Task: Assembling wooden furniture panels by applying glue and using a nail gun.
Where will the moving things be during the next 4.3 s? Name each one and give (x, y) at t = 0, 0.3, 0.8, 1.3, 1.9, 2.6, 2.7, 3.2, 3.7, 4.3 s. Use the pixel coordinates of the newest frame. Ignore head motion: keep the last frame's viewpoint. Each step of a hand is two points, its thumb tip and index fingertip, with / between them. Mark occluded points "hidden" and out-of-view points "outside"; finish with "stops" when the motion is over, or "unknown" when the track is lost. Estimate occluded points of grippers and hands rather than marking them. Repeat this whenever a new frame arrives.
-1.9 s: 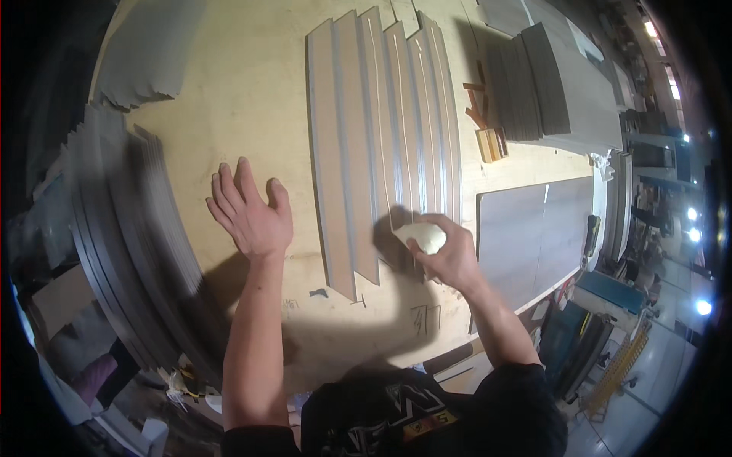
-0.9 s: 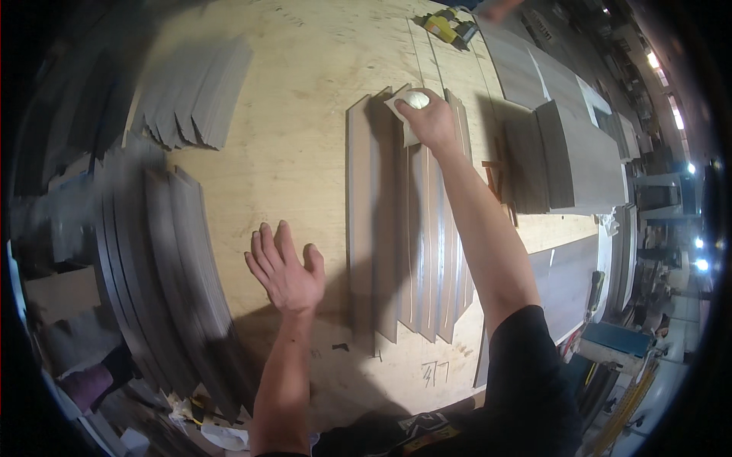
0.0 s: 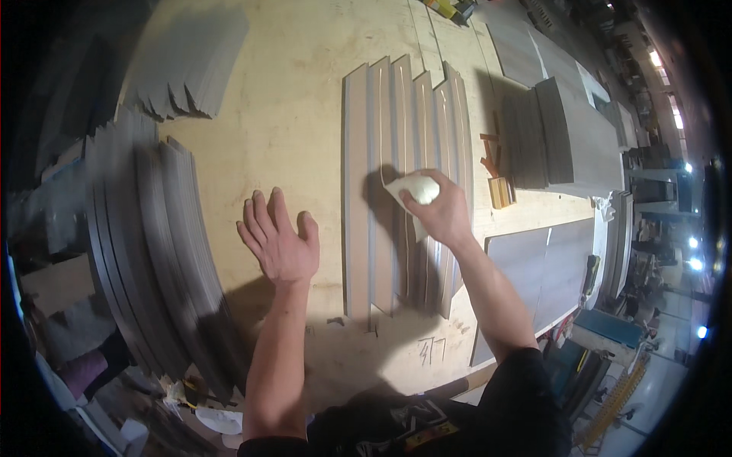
white glue squeeze bottle: (416, 192) (418, 266) (422, 281) (392, 90) (394, 119) (389, 301) (387, 315) (437, 349) (458, 361) (509, 357)
left hand: (302, 217)/(275, 191) (304, 214)/(275, 188) (306, 211)/(278, 185) (304, 217)/(276, 191) (305, 216)/(277, 191) (306, 214)/(277, 189) (306, 213)/(277, 188) (305, 210)/(276, 185) (349, 238)/(330, 216) (340, 251)/(327, 237)
right hand: (404, 194)/(415, 176) (406, 271)/(414, 252) (409, 287)/(418, 262) (375, 89)/(393, 76) (380, 119)/(394, 105) (377, 308)/(385, 286) (378, 322)/(384, 299) (435, 347)/(419, 318) (460, 369)/(444, 338) (525, 354)/(510, 333)

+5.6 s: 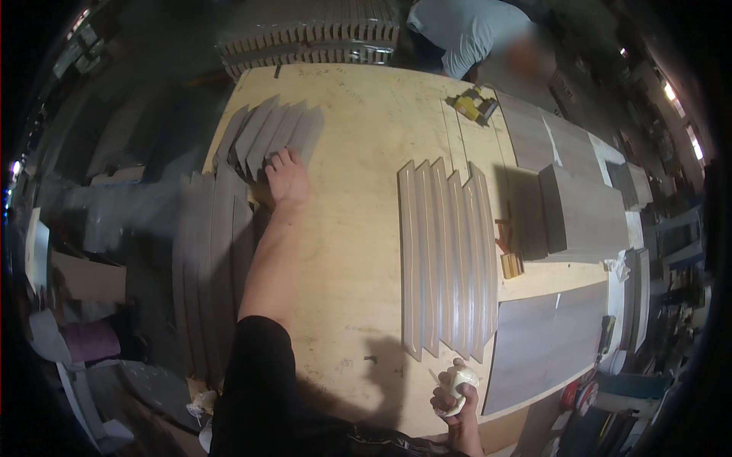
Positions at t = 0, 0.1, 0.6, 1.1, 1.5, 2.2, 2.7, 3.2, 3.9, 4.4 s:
bunch of short mitered wooden strips: (302, 137) (302, 137) (308, 136) (319, 142) (365, 207) (364, 210) (366, 204) (347, 206) stops
left hand: (301, 172)/(288, 150) (300, 170)/(291, 151) (303, 166)/(295, 151) (311, 182)/(296, 155) (373, 229)/(366, 227) (372, 234)/(364, 208) (395, 229)/(390, 202) (381, 237)/(374, 207) (384, 240)/(376, 209) (357, 225)/(336, 200)
right hand: (464, 386)/(457, 364) (458, 384)/(451, 363) (449, 381)/(440, 359) (457, 380)/(449, 358) (450, 382)/(443, 363) (450, 383)/(442, 360) (450, 380)/(442, 358) (453, 383)/(446, 362) (455, 381)/(449, 360) (472, 382)/(463, 356)

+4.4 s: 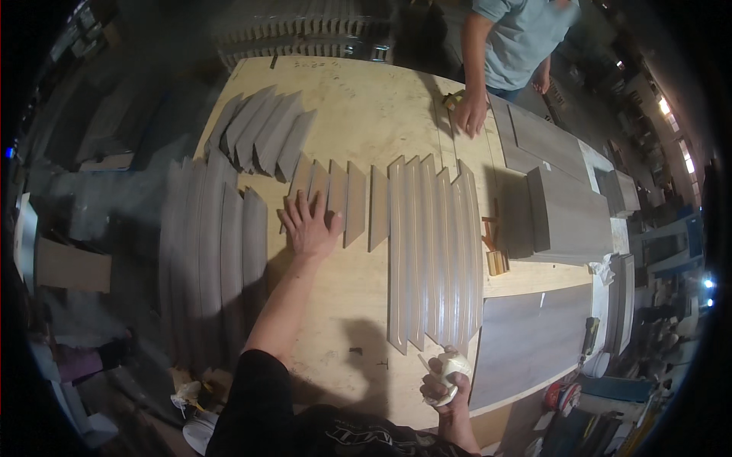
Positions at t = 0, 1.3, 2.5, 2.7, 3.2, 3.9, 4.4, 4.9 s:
white glue squeeze bottle: (451, 374) (400, 178) (398, 239) (408, 212) (383, 172) (385, 226) (381, 192) (367, 170)
left hand: (342, 217)/(322, 192) (321, 231)/(301, 209) stops
right hand: (457, 376)/(447, 349) (389, 181)/(400, 168) (392, 243)/(399, 227) (393, 219)/(401, 202) (372, 177)/(385, 165) (376, 229)/(385, 216) (367, 195)/(380, 183) (355, 174)/(368, 165)

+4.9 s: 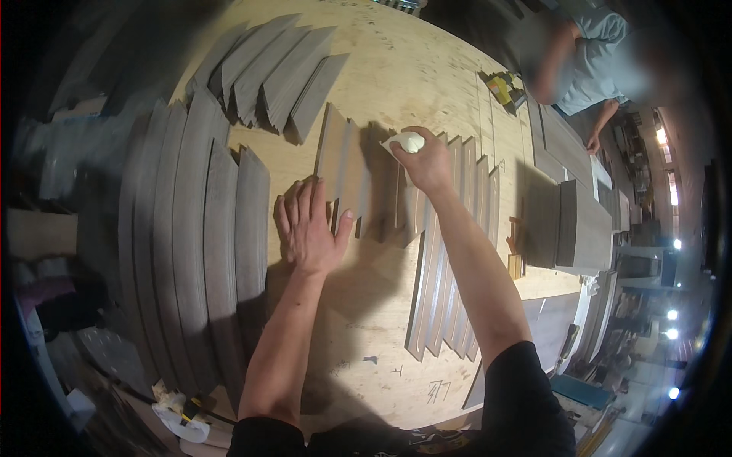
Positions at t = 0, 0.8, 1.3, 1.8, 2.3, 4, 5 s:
white glue squeeze bottle: (406, 143) (398, 222) (384, 135) (383, 170) (374, 218) (383, 208) (365, 146)
right hand: (391, 146)/(406, 136) (389, 227)/(398, 206) (370, 139)/(384, 128) (369, 173)/(384, 159) (364, 221)/(374, 200) (366, 213)/(376, 191) (356, 153)/(367, 133)

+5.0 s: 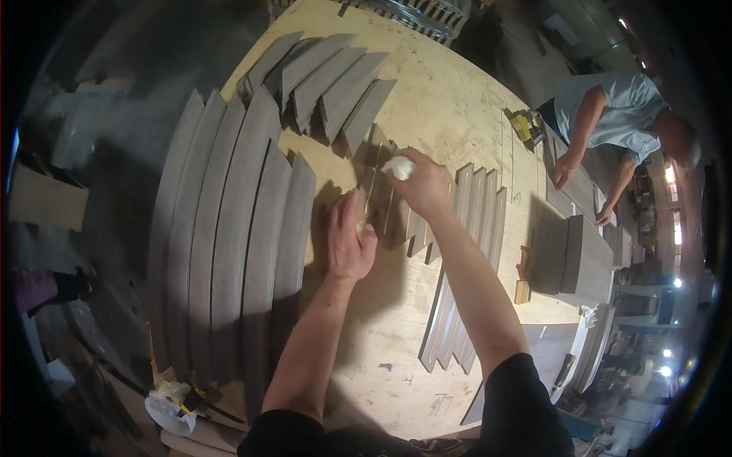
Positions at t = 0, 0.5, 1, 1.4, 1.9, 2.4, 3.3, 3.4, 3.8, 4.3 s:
white glue squeeze bottle: (399, 168) (460, 400) (467, 435) (451, 449) (437, 455) (438, 440) (419, 433) (418, 434) (420, 431) (430, 432)
bunch of short mitered wooden strips: hidden hidden hidden hidden hidden (324, 76) (324, 76) (324, 76) (328, 79) (290, 79)
left hand: (365, 228)/(350, 191) (353, 224)/(340, 190) (365, 347)/(351, 321) (334, 441)/(330, 429) (329, 437)/(326, 426) (313, 320)/(309, 286) (324, 104)/(325, 81) (323, 104)/(324, 80) (329, 107)/(325, 80) (305, 133)/(298, 97)
right hand: (391, 174)/(401, 157) (478, 385)/(461, 373) (477, 433)/(473, 420) (466, 442)/(461, 434) (453, 447)/(444, 440) (453, 436)/(443, 421) (431, 434)/(422, 411) (429, 434)/(421, 411) (431, 431)/(423, 410) (440, 430)/(433, 410)

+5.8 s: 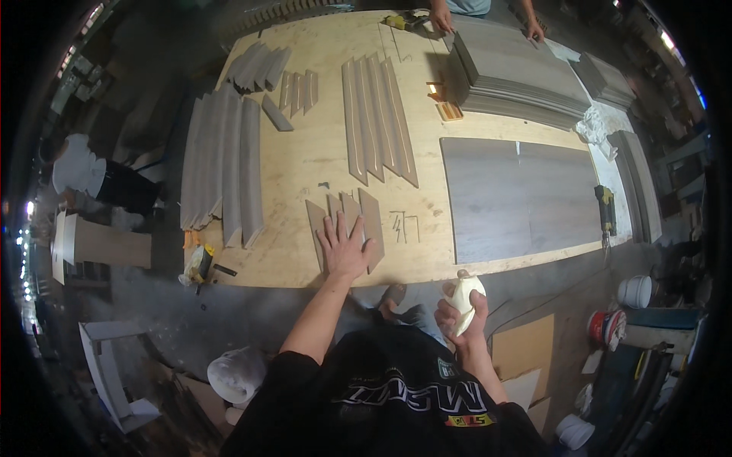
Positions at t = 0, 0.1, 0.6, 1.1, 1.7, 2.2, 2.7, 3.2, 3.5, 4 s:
white glue squeeze bottle: (465, 300) (464, 300) (460, 292) (442, 276) (421, 262) (443, 286) (467, 262) (438, 212) (437, 216) (437, 238)
bunch of short mitered wooden strips: (344, 228) (348, 231) (355, 232) (377, 238) stops
short mitered wooden strip: (276, 113) (276, 113) (276, 113) (276, 113) (279, 171) (313, 236) (340, 249) stops
left hand: (371, 241)/(358, 216) (378, 243)/(364, 217) (379, 242)/(363, 217) (298, 136)/(282, 125) (284, 195)/(273, 182) (323, 249)/(306, 230) (318, 242)/(305, 224) stops
right hand: (476, 292)/(460, 273) (475, 294)/(459, 275) (472, 283)/(454, 267) (457, 272)/(446, 252) (434, 255)/(422, 235) (455, 279)/(439, 259) (469, 254)/(466, 239) (427, 208)/(438, 199) (426, 212)/(438, 203) (426, 236)/(437, 227)

